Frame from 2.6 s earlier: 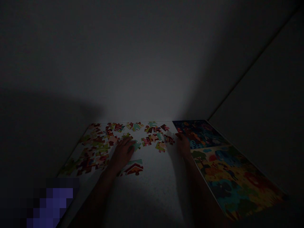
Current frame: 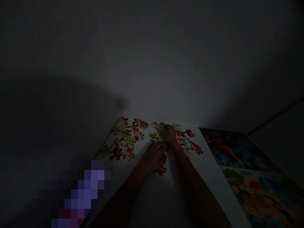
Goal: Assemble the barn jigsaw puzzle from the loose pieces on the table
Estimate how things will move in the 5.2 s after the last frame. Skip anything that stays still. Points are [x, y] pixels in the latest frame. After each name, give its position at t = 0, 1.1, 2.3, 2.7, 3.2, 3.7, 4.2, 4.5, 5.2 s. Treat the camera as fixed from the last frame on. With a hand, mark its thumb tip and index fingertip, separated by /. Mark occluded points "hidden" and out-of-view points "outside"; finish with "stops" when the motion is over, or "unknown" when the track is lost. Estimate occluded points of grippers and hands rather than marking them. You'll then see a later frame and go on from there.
mint puzzle piece with red roof edge: [161, 127] [162, 127] [159, 138] [159, 136] [160, 137] [168, 146] [170, 148] [171, 150] [174, 151]
left hand: [165, 157]/[168, 151] [164, 155]/[168, 151] [158, 141]/[159, 141] [157, 139]/[158, 141] [159, 141]/[159, 142] [165, 149]/[166, 150] [166, 151]/[167, 151] [164, 150]/[166, 149] [157, 157]/[160, 154]
right hand: [161, 130]/[164, 127] [163, 129]/[163, 126] [164, 138]/[162, 135] [167, 131]/[163, 133] [173, 142]/[171, 143] [171, 149]/[170, 142] [170, 149]/[168, 143] [171, 148]/[168, 143] [173, 151]/[174, 147]

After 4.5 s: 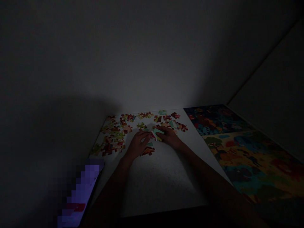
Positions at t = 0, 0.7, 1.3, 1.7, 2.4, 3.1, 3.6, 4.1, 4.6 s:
mint puzzle piece with red roof edge: [158, 134] [161, 135] [155, 141] [153, 143] [154, 146] stops
left hand: [150, 136]/[153, 134] [145, 144]/[148, 140] [149, 153]/[149, 145] [148, 153]/[150, 145] [147, 153]/[150, 146] stops
right hand: [156, 133]/[154, 129] [158, 134]/[159, 131] [156, 141]/[155, 138] [155, 144]/[155, 141] [156, 146]/[153, 143] [156, 146]/[153, 144] [154, 153]/[152, 144] [156, 149]/[152, 144] [157, 143]/[154, 143]

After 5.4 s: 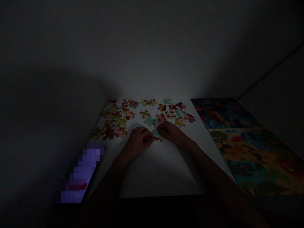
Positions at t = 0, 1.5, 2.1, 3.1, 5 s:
left hand: [151, 139]/[152, 138] [151, 140]/[153, 138] [156, 141]/[155, 132] [144, 130]/[145, 124] [149, 123]/[148, 114]
right hand: [160, 131]/[157, 131] [159, 135]/[155, 133] [163, 127]/[159, 125] [184, 114]/[184, 112] [183, 104]/[181, 105]

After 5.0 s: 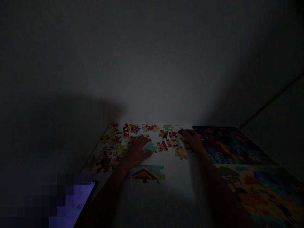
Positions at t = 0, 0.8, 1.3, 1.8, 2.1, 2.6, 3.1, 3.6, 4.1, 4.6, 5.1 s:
left hand: [150, 152]/[150, 141] [143, 145]/[147, 142] [145, 146]/[147, 142] [145, 148]/[148, 142] [146, 149]/[148, 142] [147, 149]/[149, 142] [148, 150]/[149, 143] [147, 147]/[150, 145] stops

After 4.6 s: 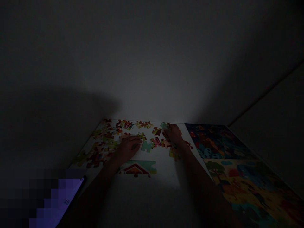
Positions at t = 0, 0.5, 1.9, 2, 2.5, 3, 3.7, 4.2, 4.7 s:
mint puzzle piece with green foliage: [164, 126] [164, 126] [170, 122] [171, 123] [171, 125] [173, 129] [172, 133] [167, 135] [164, 140]
left hand: [139, 144]/[143, 142] [139, 144]/[143, 142] [169, 211]/[177, 193] [159, 177]/[163, 162] [151, 168]/[153, 160] [149, 169]/[152, 161] stops
right hand: [165, 130]/[167, 124] [165, 130]/[168, 126] [174, 126]/[175, 123] [174, 126]/[176, 124] [172, 127]/[173, 127] [174, 131]/[175, 131] [172, 135]/[175, 134] [167, 139]/[169, 131] [164, 143]/[168, 136]

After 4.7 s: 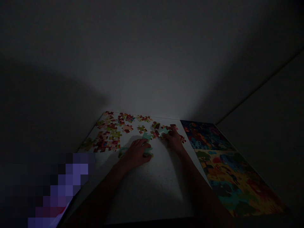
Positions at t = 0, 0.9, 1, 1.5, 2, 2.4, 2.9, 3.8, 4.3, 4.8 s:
mint puzzle piece with green foliage: [163, 132] [160, 142] [160, 143] [160, 147] [159, 148] [158, 150] [158, 151] [160, 151] [162, 155] [162, 155]
right hand: [163, 134]/[166, 129] [162, 142]/[163, 138] [160, 144]/[162, 139] [159, 146]/[163, 143] [159, 148]/[160, 145] [158, 150]/[159, 147] [158, 151]/[158, 147] [158, 156]/[156, 149] [175, 137]/[174, 136] unknown

